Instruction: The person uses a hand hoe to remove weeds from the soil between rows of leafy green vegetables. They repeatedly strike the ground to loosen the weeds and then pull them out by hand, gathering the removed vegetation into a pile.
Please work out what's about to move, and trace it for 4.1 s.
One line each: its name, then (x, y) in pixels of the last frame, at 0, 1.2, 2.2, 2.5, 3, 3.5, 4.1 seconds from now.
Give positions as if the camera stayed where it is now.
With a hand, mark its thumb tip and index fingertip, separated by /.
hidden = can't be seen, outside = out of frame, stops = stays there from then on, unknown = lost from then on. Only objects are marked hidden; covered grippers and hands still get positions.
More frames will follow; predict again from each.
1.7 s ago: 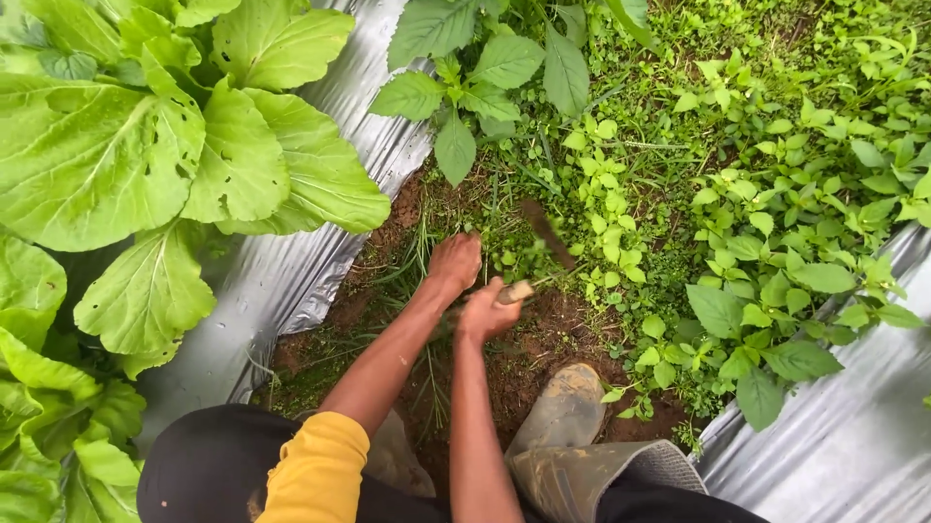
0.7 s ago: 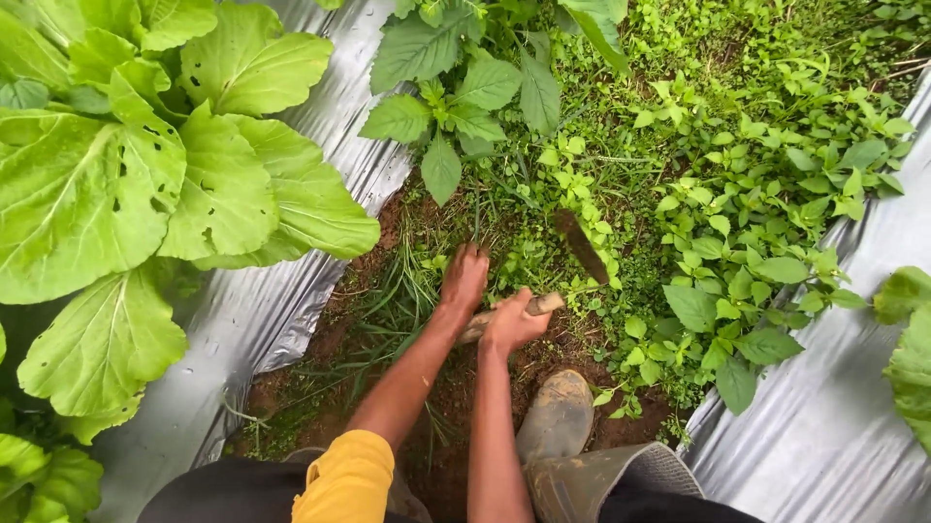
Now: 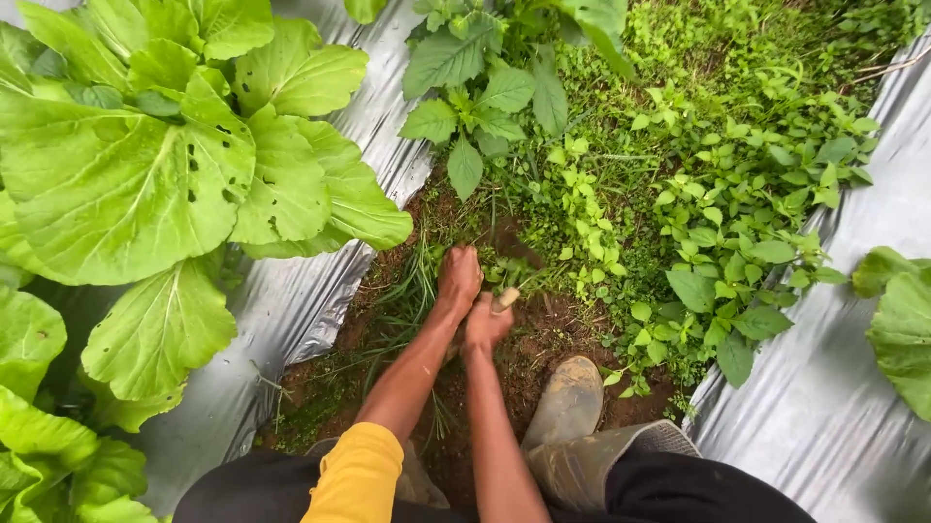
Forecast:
wooden-handled hand hoe: (503, 301) (515, 302) (521, 304) (492, 316) (524, 308) (525, 298) (534, 288)
bunch of long grassy weeds: (412, 301) (412, 301) (412, 301) (412, 301) (413, 328) (395, 330) (449, 298)
left hand: (476, 279)/(472, 277) (456, 290)/(458, 271) (467, 296)/(457, 281) (457, 296)/(456, 293) (459, 343)/(453, 327) (438, 294)/(425, 244) (439, 256)/(452, 272)
right hand: (485, 302)/(486, 302) (493, 293)/(493, 299) (497, 299)/(499, 305) (476, 314)/(475, 319) (506, 303)/(504, 307) (504, 290)/(505, 299) (513, 275)/(511, 282)

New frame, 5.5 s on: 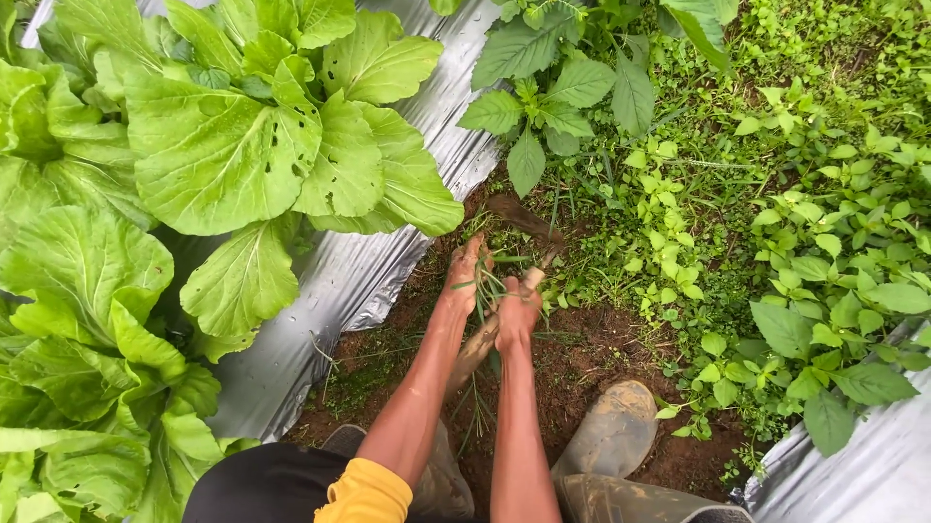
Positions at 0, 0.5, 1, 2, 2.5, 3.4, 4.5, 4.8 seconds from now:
wooden-handled hand hoe: (528, 282) (564, 287) (569, 289) (602, 303) (590, 312) (589, 349) hidden hidden
bunch of long grassy weeds: (487, 276) (496, 281) (500, 271) (477, 302) (486, 316) (517, 317) stops
left hand: (481, 231)/(486, 256) (482, 238)/(491, 254) (486, 236)/(495, 257) (477, 301)/(466, 306) (505, 339)/(445, 325) (492, 295)/(458, 275) unknown
right hand: (510, 276)/(510, 281) (540, 277)/(546, 279) (545, 289)/(547, 289) (584, 286)/(578, 286) (570, 305)/(579, 308) (548, 329)/(548, 344) unknown

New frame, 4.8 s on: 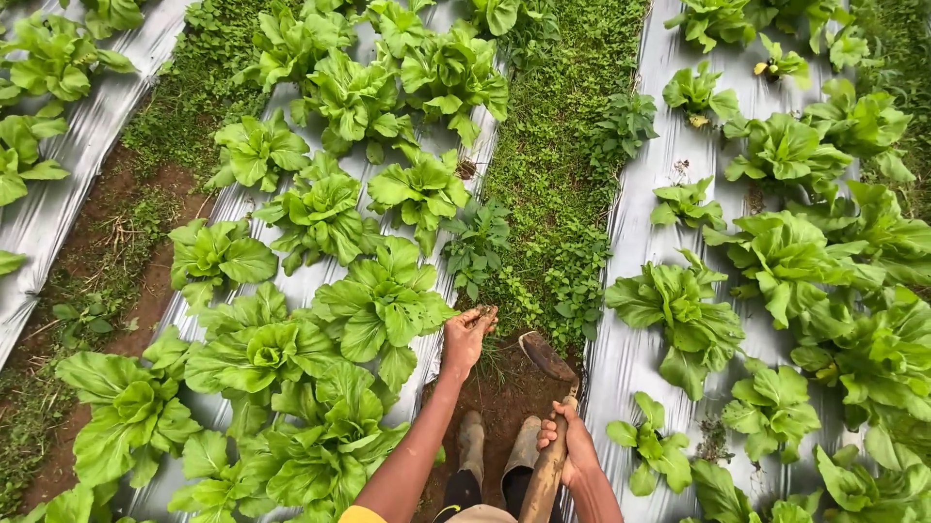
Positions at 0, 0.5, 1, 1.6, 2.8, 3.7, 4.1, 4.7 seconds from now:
wooden-handled hand hoe: (564, 413) (525, 394) (511, 401) (508, 396) (516, 425) (585, 432) (590, 402) (562, 340)
left hand: (492, 320)/(487, 309) (460, 341)/(463, 336) (456, 354)/(457, 346) (503, 367)/(501, 367) (458, 348)/(493, 348) (514, 370)/(506, 347) (520, 378)/(520, 357) (533, 325)/(536, 318)
right hand: (552, 403)/(558, 416) (512, 393)/(518, 405) (498, 397)/(505, 409) (498, 391)/(504, 406) (501, 420)/(503, 430) (574, 418)/(575, 427) (576, 397)/(579, 403) (553, 334)/(559, 344)

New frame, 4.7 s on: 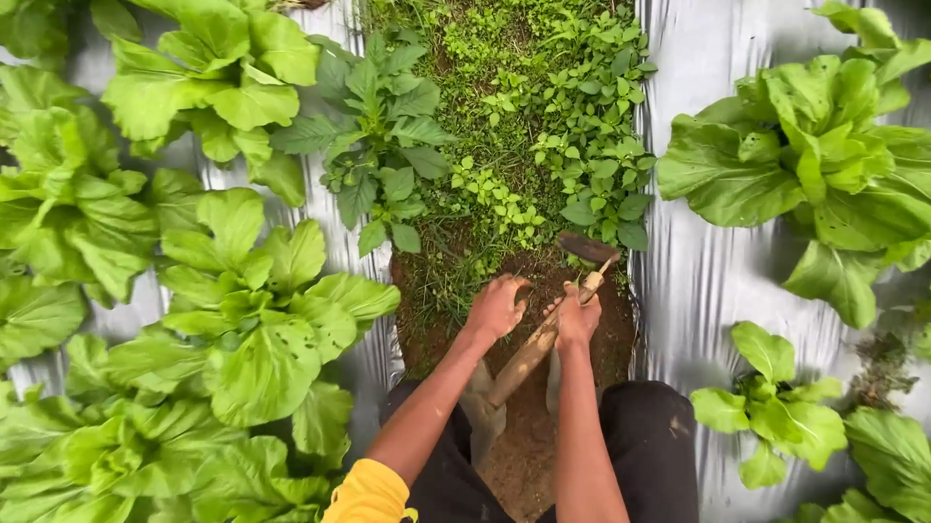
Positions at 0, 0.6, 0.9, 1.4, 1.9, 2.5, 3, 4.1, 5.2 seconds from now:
wooden-handled hand hoe: (586, 288) (534, 253) (498, 262) (487, 270) (483, 274) (523, 285) (509, 287) (512, 275) (499, 277)
left hand: (524, 301)/(528, 279) (476, 229)/(472, 217) (470, 237)/(471, 230) (456, 238)/(456, 233) (455, 261)/(451, 256) (511, 250)/(506, 244) (493, 250)/(497, 252) (474, 254)/(472, 231) (473, 253)/(472, 254)
right hand: (568, 286)/(584, 292) (517, 255)/(521, 250) (485, 259)/(486, 260) (477, 271)/(477, 272) (475, 274)/(466, 279) (511, 283)/(515, 280) (498, 283)/(500, 286) (499, 276)/(502, 271) (487, 277)/(488, 279)

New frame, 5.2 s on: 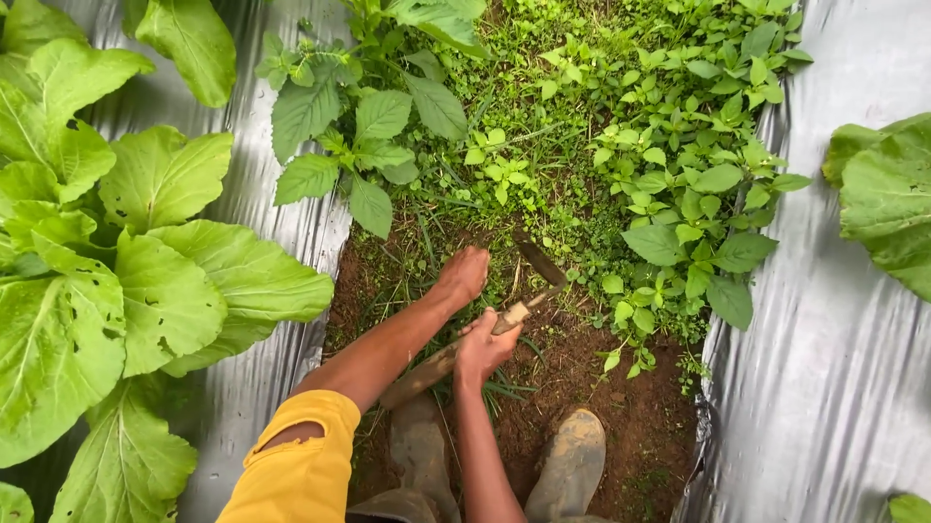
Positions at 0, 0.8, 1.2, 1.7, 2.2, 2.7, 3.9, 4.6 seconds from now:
wooden-handled hand hoe: (509, 318) (532, 331) (516, 345) (492, 337) (527, 341) (518, 341) (519, 295) (514, 313)
left hand: (477, 280)/(475, 281) (495, 298)/(508, 255) (468, 281)/(470, 288) (447, 282)/(454, 287) (504, 303)/(508, 266) (466, 283)/(473, 283) (467, 301)/(461, 291) (475, 291)/(459, 259)
right hand: (492, 315)/(492, 318) (513, 324)/(517, 322) (494, 335)/(499, 332) (472, 334)/(478, 329) (508, 333)/(512, 332) (498, 333)/(502, 332) (497, 299)/(497, 304) (502, 316)/(501, 320)

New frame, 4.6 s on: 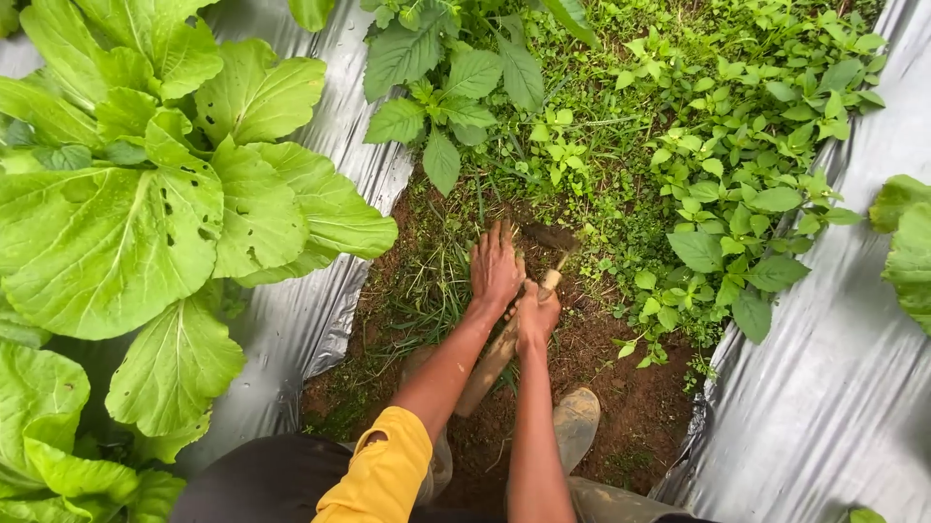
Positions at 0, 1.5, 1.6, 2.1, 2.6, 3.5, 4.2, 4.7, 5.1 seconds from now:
wooden-handled hand hoe: (547, 286) (577, 278) (569, 271) (564, 268) (546, 274) (530, 286) (577, 279) (576, 277) (585, 278)
bunch of long grassy weeds: (433, 291) (433, 291) (433, 291) (413, 311) (427, 317) stops
left hand: (514, 258)/(504, 225) (462, 283)/(459, 271) (450, 293)/(454, 285) (458, 291)/(451, 283) (479, 261)/(455, 239) (485, 260)/(460, 235) (484, 275)/(484, 268) (497, 279)/(503, 263) (474, 274)/(477, 267)
right hand: (535, 286)/(532, 291) (555, 268)/(562, 265) (548, 266)/(551, 263) (543, 262)/(543, 269) (522, 277)/(521, 281) (513, 295)/(511, 298) (555, 281)/(555, 284) (556, 281)/(553, 284) (562, 277)/(562, 282)

